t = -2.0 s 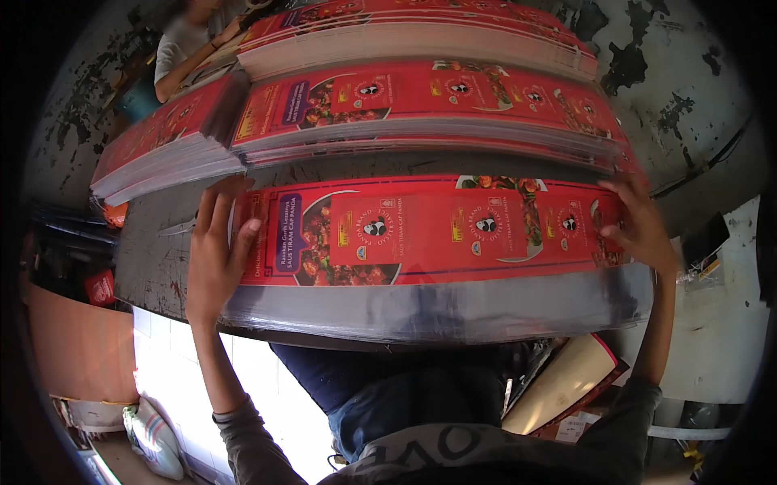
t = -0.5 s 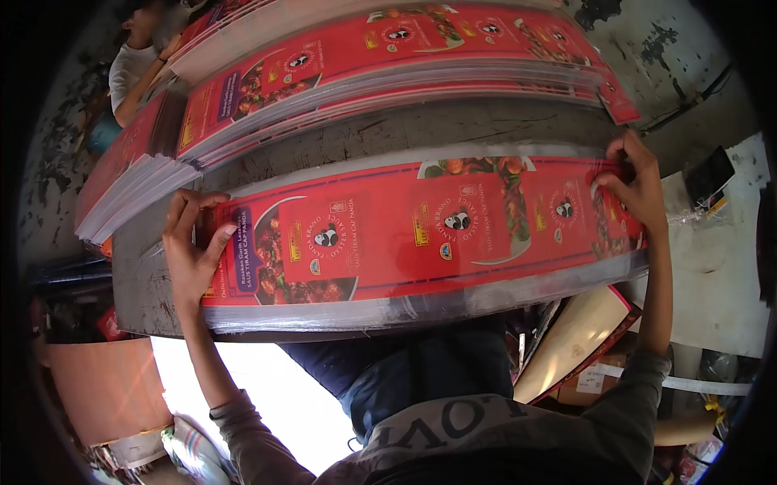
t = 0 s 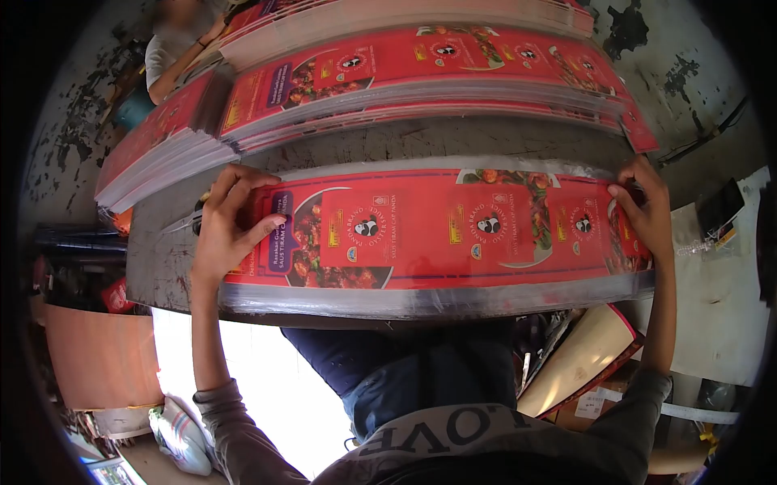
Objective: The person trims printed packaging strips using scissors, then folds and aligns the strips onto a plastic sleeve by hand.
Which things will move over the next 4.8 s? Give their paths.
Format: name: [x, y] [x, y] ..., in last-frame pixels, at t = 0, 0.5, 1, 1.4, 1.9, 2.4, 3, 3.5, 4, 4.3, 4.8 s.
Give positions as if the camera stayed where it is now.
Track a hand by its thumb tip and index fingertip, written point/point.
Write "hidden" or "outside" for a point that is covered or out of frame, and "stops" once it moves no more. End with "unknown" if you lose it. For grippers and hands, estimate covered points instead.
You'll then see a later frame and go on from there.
red printed packaging strip: [435, 230] [427, 227] [437, 239] [441, 237] [439, 236] [442, 245] [442, 230] [432, 227] [380, 14] [364, 19] [364, 19]
clear plastic sleeve: [435, 242] [427, 232] [438, 232] [443, 229] [441, 227] [444, 233] [443, 216] [430, 212] outside [353, 2] [353, 2]
left hand: [288, 222]/[268, 183] [282, 212]/[263, 186] [263, 191]/[248, 192] [261, 188]/[248, 189] [269, 186]/[262, 178] [264, 189]/[263, 177] [231, 207]/[220, 189] [196, 242]/[215, 233] [157, 97]/[150, 81] [278, 126]/[277, 74] [297, 113]/[298, 71]
right hand: [615, 190]/[628, 182] [619, 183]/[630, 182] [617, 179]/[630, 184] [617, 176]/[629, 180] [617, 177]/[623, 160] [477, 300]/[477, 202] [657, 231]/[667, 220] [681, 226]/[674, 225] [666, 77]/[663, 78] [556, 3]/outside outside

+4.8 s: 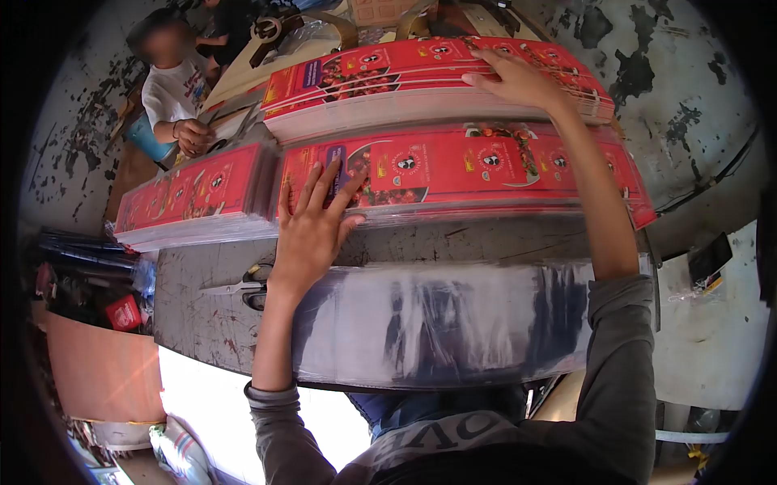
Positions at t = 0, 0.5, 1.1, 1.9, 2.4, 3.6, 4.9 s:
red printed packaging strip: [419, 55] [429, 64] [440, 127] [499, 186] [485, 205] [482, 223] [498, 245]
left hand: [361, 217]/[360, 173] [364, 216]/[357, 172] [222, 205]/[257, 158] [271, 250]/[277, 186] [262, 237]/[279, 199] [268, 207]/[293, 200] [354, 326]/[282, 296]
right hand: [465, 86]/[477, 50] [466, 101]/[480, 56] [537, 150]/[499, 127] [589, 194]/[576, 163] [576, 202]/[562, 178] [562, 221]/[551, 193] [598, 260]/[589, 243]

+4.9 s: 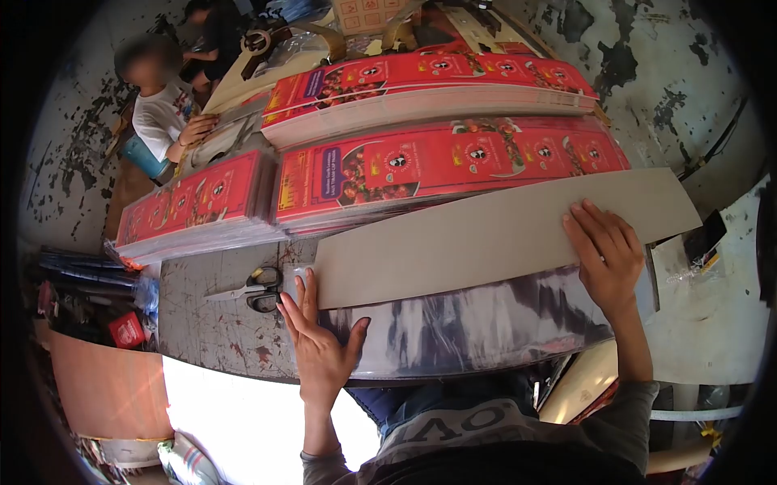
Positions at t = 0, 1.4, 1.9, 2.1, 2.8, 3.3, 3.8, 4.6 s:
red printed packaging strip: [492, 236] [436, 219] [368, 186] [346, 191] [219, 197] [258, 223] [515, 256] [510, 255]
left hand: [357, 320]/[287, 291] [356, 319]/[359, 297] [351, 323]/[358, 302] [362, 314]/[368, 290] [375, 327]/[366, 320] [359, 322]/[347, 312] [347, 301]/[343, 293] [336, 293]/[319, 266]
right hand: [586, 238]/[576, 222] [495, 215]/[503, 193] [451, 166]/[459, 144] [423, 168]/[431, 144] [266, 162]/[292, 150] [315, 198]/[342, 186] [574, 253]/[592, 240] [578, 251]/[597, 234]

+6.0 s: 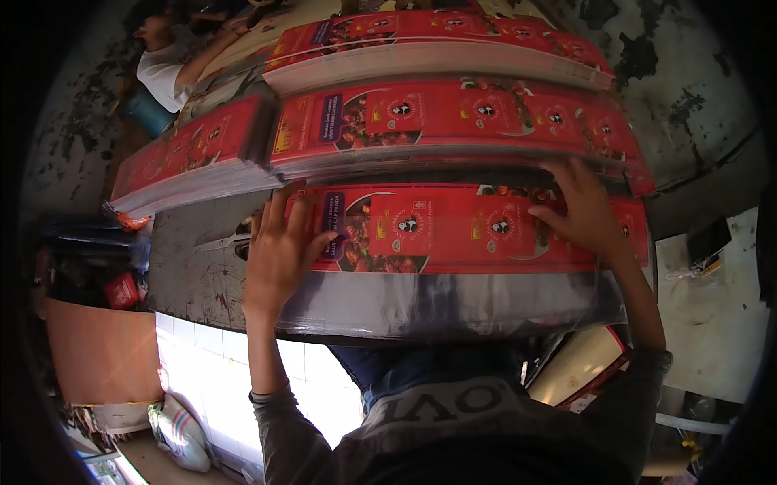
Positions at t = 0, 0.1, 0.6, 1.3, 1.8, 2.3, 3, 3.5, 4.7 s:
red printed packaging strip: [459, 228] [459, 228] [459, 226] [458, 263] [459, 266] [459, 273] [442, 114] stops
clear plastic sleeve: [459, 285] [458, 282] [458, 282] [457, 270] [458, 269] [459, 269] [444, 108] stops
left hand: [325, 231]/[306, 197] [334, 242]/[320, 197] [326, 237]/[317, 192] [325, 242]/[309, 216] [322, 233]/[303, 226] [314, 231]/[295, 225] [337, 127]/[329, 86] [363, 159]/[373, 118] [362, 159]/[372, 119]
right hand: [532, 215]/[548, 172] [572, 226]/[587, 181] [603, 227]/[618, 196] [601, 232]/[624, 219] [596, 241]/[621, 230] [606, 234]/[626, 228] [629, 103]/[632, 111] [612, 115]/[610, 132] [624, 105]/[619, 122]

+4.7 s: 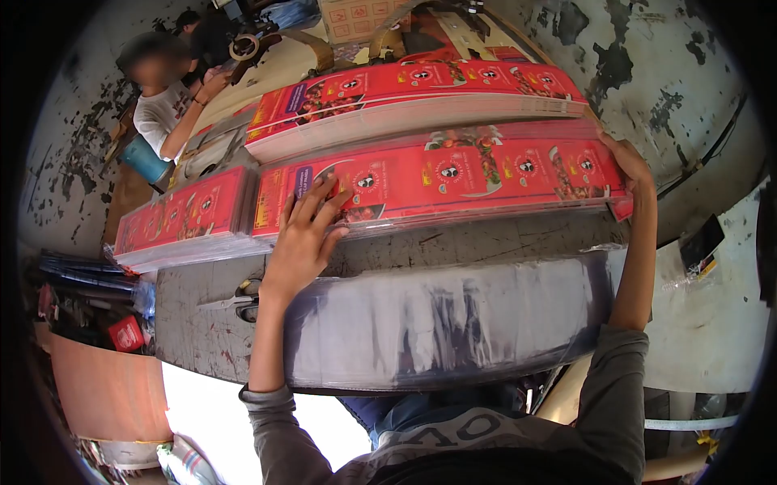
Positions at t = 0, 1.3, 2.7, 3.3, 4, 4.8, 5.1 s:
red printed packaging strip: [413, 177] [414, 197] hidden hidden hidden hidden hidden
clear plastic sleeve: [413, 173] [414, 193] hidden hidden hidden hidden hidden
bundle of sleeved red strips: [413, 183] [423, 192] [426, 235] [425, 224] [435, 239] stops
left hand: [342, 229]/[348, 191] [299, 202]/[272, 161] [297, 271]/[276, 236] [324, 264]/[329, 228] [272, 267]/[235, 218] [292, 264]/[270, 234] [294, 276]/[278, 266]
right hand: [599, 130]/[596, 148] [630, 167]/[629, 145] [586, 241]/[597, 198] [535, 240]/[506, 203] [631, 235]/[639, 178] [625, 228]/[629, 194] [620, 229]/[625, 199]

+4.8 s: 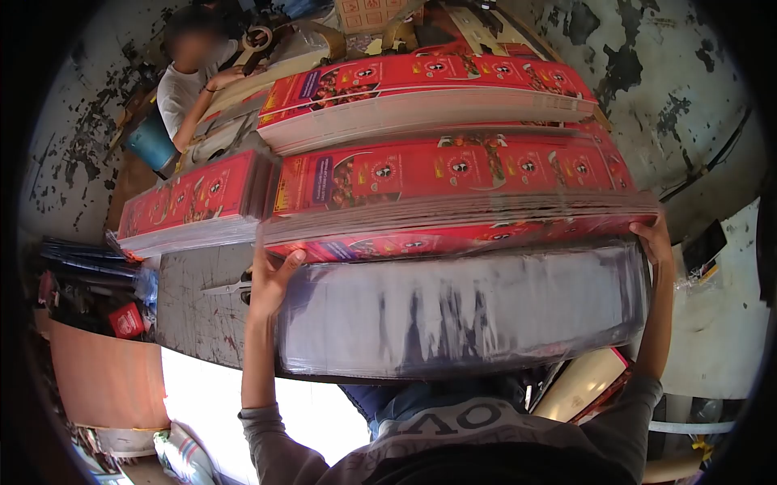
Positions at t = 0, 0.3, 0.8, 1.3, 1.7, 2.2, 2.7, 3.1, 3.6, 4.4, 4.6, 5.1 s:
red printed packaging strip: [409, 69] [409, 69] [409, 69] [409, 69] [409, 69] [409, 69] [409, 69] [409, 69] [409, 69] [409, 69] [410, 70] [478, 235]
bundle of sleeved red strips: [452, 224] [452, 223] [402, 147] [259, 152] [203, 151] [182, 193] [185, 191] [182, 189] stops
left hand: [302, 250]/[281, 219] [302, 262]/[286, 251] [184, 223]/[188, 207] [118, 240]/[133, 216] [102, 218]/[107, 210] [120, 229]/[121, 225] [120, 228]/[121, 228] [114, 228]/[111, 236] [342, 275]/[345, 236] [356, 241]/[361, 212] [357, 243]/[361, 216] [250, 275]/[251, 244]
right hand: [630, 227]/[635, 195] [625, 228]/[631, 199] [643, 160]/[641, 127] [530, 116]/[515, 101] [312, 122]/[312, 113] [217, 171]/[224, 158] [226, 169]/[233, 164] [258, 110]/[282, 91] [495, 209]/[493, 160] [471, 94]/[476, 69] [485, 97]/[483, 81] [586, 245]/[580, 232]

